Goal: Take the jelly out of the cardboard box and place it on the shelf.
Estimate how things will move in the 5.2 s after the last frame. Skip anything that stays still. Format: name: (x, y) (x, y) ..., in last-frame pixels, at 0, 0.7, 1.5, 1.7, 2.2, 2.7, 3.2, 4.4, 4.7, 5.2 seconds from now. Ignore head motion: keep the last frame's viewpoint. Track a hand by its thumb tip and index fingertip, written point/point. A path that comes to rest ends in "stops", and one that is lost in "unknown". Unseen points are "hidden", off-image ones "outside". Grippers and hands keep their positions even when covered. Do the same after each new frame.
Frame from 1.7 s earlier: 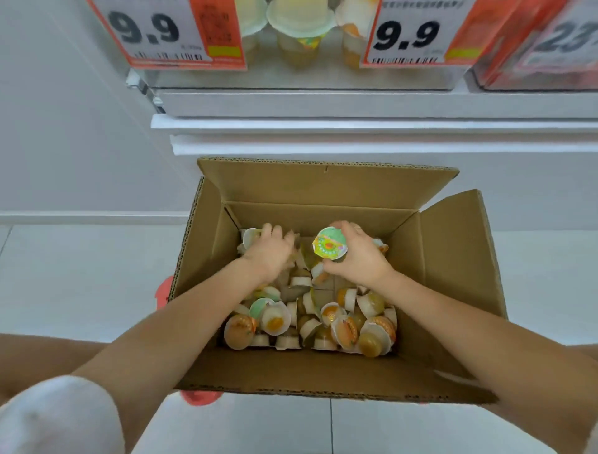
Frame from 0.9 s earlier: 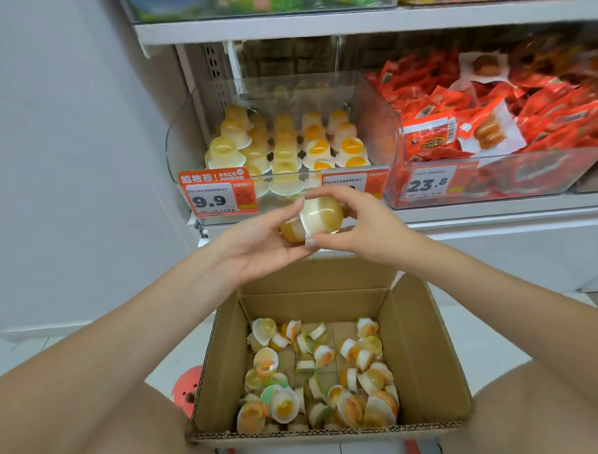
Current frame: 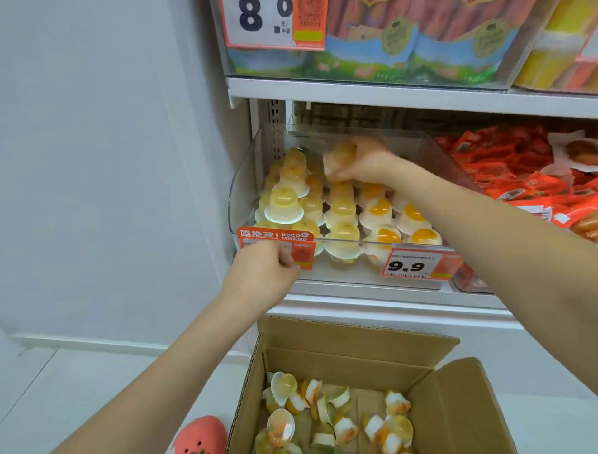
yellow jelly cup with green lid: (341, 156) (326, 169) hidden hidden hidden (329, 167) stops
yellow jelly cup with green lid: hidden hidden hidden hidden hidden (391, 315) (398, 273) (393, 204) (344, 164) (331, 178)
yellow jelly cup with green lid: hidden hidden hidden hidden hidden (338, 327) (352, 306) (365, 215) (323, 178) (321, 194)
left hand: (290, 262)/(293, 274) (296, 275)/(288, 255) (283, 438)/(297, 435) (292, 442)/(301, 438) (303, 443)/(315, 434) (347, 311)/(350, 310) (345, 274)/(373, 278) (328, 252)/(331, 261) (292, 250)/(293, 250) (292, 252)/(291, 250)
right hand: (324, 177)/(338, 144) (324, 190)/(322, 170) (370, 435)/(353, 422) outside/(327, 443) outside/(329, 439) (383, 333)/(387, 294) (391, 289)/(406, 254) (359, 228)/(371, 198) (324, 183)/(347, 147) (320, 201)/(331, 159)

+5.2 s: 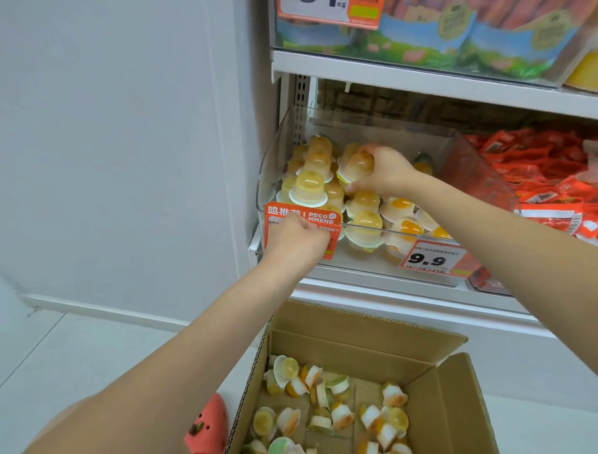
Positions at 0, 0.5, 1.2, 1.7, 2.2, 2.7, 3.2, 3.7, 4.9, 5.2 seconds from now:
yellow jelly cup with green lid: hidden hidden (325, 423) (325, 423) (325, 423) (372, 405) (404, 353) (427, 320) (406, 172) (357, 182)
yellow jelly cup with green lid: hidden hidden (281, 449) (281, 449) outside outside (348, 335) (390, 331) (378, 183) hidden
left hand: (317, 235)/(317, 232) (319, 238)/(319, 233) (297, 399)/(310, 397) (292, 407)/(303, 396) (292, 441)/(293, 435) (291, 453)/(295, 448) (351, 314)/(351, 322) (410, 278)/(421, 306) (343, 230)/(330, 244) (311, 236)/(314, 247)
right hand: (344, 188)/(358, 147) (344, 190)/(354, 150) (387, 411)/(377, 404) (344, 416)/(321, 400) (337, 432)/(319, 406) (370, 424)/(380, 400) (391, 370)/(393, 330) (416, 346)/(407, 293) (377, 193)/(391, 158) (344, 206)/(351, 164)

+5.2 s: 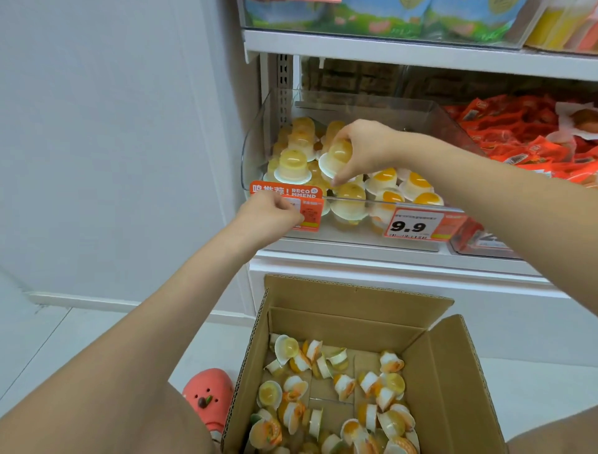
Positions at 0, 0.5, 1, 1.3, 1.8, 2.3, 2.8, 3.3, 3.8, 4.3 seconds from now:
yellow jelly cup with green lid: (338, 157) (335, 167) stops
white and orange jelly cup: (344, 387) (344, 387) (344, 387) (344, 387) (340, 387) (357, 347) (424, 255) (416, 225) (397, 115) (368, 134)
white and orange jelly cup: (293, 415) (293, 415) (293, 415) (293, 415) (294, 418) (326, 348) (396, 258) (389, 237) (382, 133) hidden
left hand: (296, 211)/(299, 220) (294, 209)/(301, 219) (318, 275)/(327, 278) (287, 384)/(296, 385) (283, 419)/(297, 396) (330, 372)/(317, 342) (420, 277)/(400, 238) (414, 255)/(398, 206) (341, 204)/(328, 217) (328, 223)/(321, 208)
right hand: (327, 181)/(332, 141) (330, 193)/(327, 145) (391, 271)/(393, 263) (371, 376)/(368, 362) (339, 390)/(343, 362) (353, 333)/(351, 338) (423, 249)/(398, 248) (413, 231)/(387, 221) (376, 125)/(400, 100) (361, 151)/(363, 126)

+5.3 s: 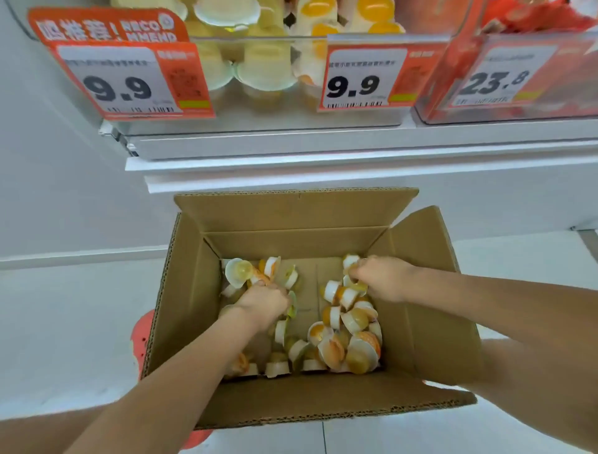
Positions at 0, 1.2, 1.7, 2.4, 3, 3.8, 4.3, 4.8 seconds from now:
white and orange jelly cup: hidden (337, 262) (341, 159) (317, 69) outside outside outside outside
white and orange jelly cup: hidden (321, 261) (309, 176) (273, 106) outside hidden hidden hidden
left hand: (262, 303)/(285, 294) (323, 270)/(319, 254) (333, 191)/(308, 120) (325, 131)/(306, 21) (166, 84)/(139, 77) (175, 87)/(140, 64) (202, 108)/(177, 86) (276, 280)/(295, 266)
right hand: (369, 281)/(355, 280) (338, 255)/(339, 253) (329, 147)/(311, 154) (297, 86)/(281, 87) outside (285, 16)/outside outside (370, 245)/(354, 238)

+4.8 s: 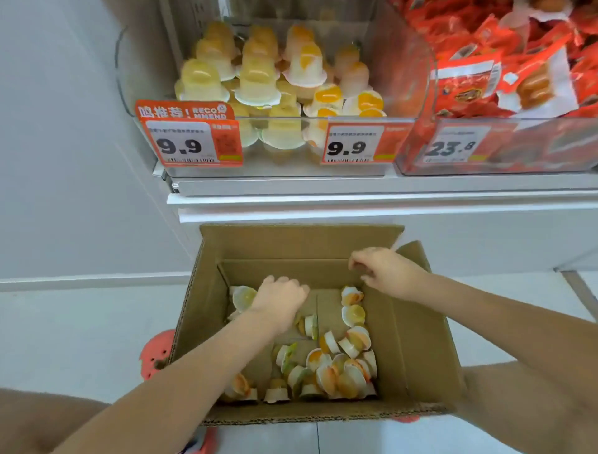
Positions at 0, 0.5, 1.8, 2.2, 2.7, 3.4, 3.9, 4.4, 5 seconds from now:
white and orange jelly cup: (351, 297) (348, 295) (351, 139) (341, 132) (343, 121) (315, 50) (305, 79) (303, 72) (303, 72)
white and orange jelly cup: (329, 343) hidden (320, 155) (312, 148) (308, 131) hidden hidden hidden hidden
left hand: (281, 301)/(298, 290) (323, 347)/(328, 336) (352, 177)/(321, 129) (346, 175)/(317, 116) (343, 165)/(332, 100) (280, 144)/(275, 119) (282, 137)/(277, 114) (297, 138)/(295, 116) (298, 134)/(298, 111)
right hand: (364, 273)/(350, 267) (353, 303)/(346, 285) (329, 144)/(333, 124) (324, 134)/(322, 123) (320, 156)/(310, 123) (306, 87)/(301, 40) (301, 118)/(286, 65) (369, 99)/(363, 75) (363, 98)/(356, 78)

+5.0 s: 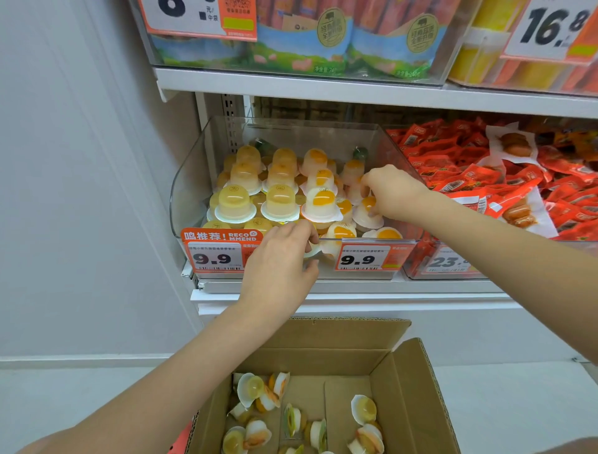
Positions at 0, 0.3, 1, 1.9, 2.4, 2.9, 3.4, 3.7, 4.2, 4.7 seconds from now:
left hand: (317, 254)/(317, 237) (315, 256)/(316, 239) (313, 256)/(313, 239) (315, 256)/(316, 238) (313, 257)/(316, 239) (312, 258)/(315, 239) (313, 257)/(316, 238) (314, 257)/(316, 239) (313, 339)/(321, 323) (290, 435)/(303, 423)
right hand: (370, 213)/(363, 194) (372, 207)/(360, 194) (369, 201)/(365, 194) (378, 231)/(359, 219) (380, 231)/(359, 216) (380, 234)/(360, 213) (379, 234)/(363, 214) (392, 213)/(366, 201) (377, 327)/(366, 315) (364, 423)/(349, 408)

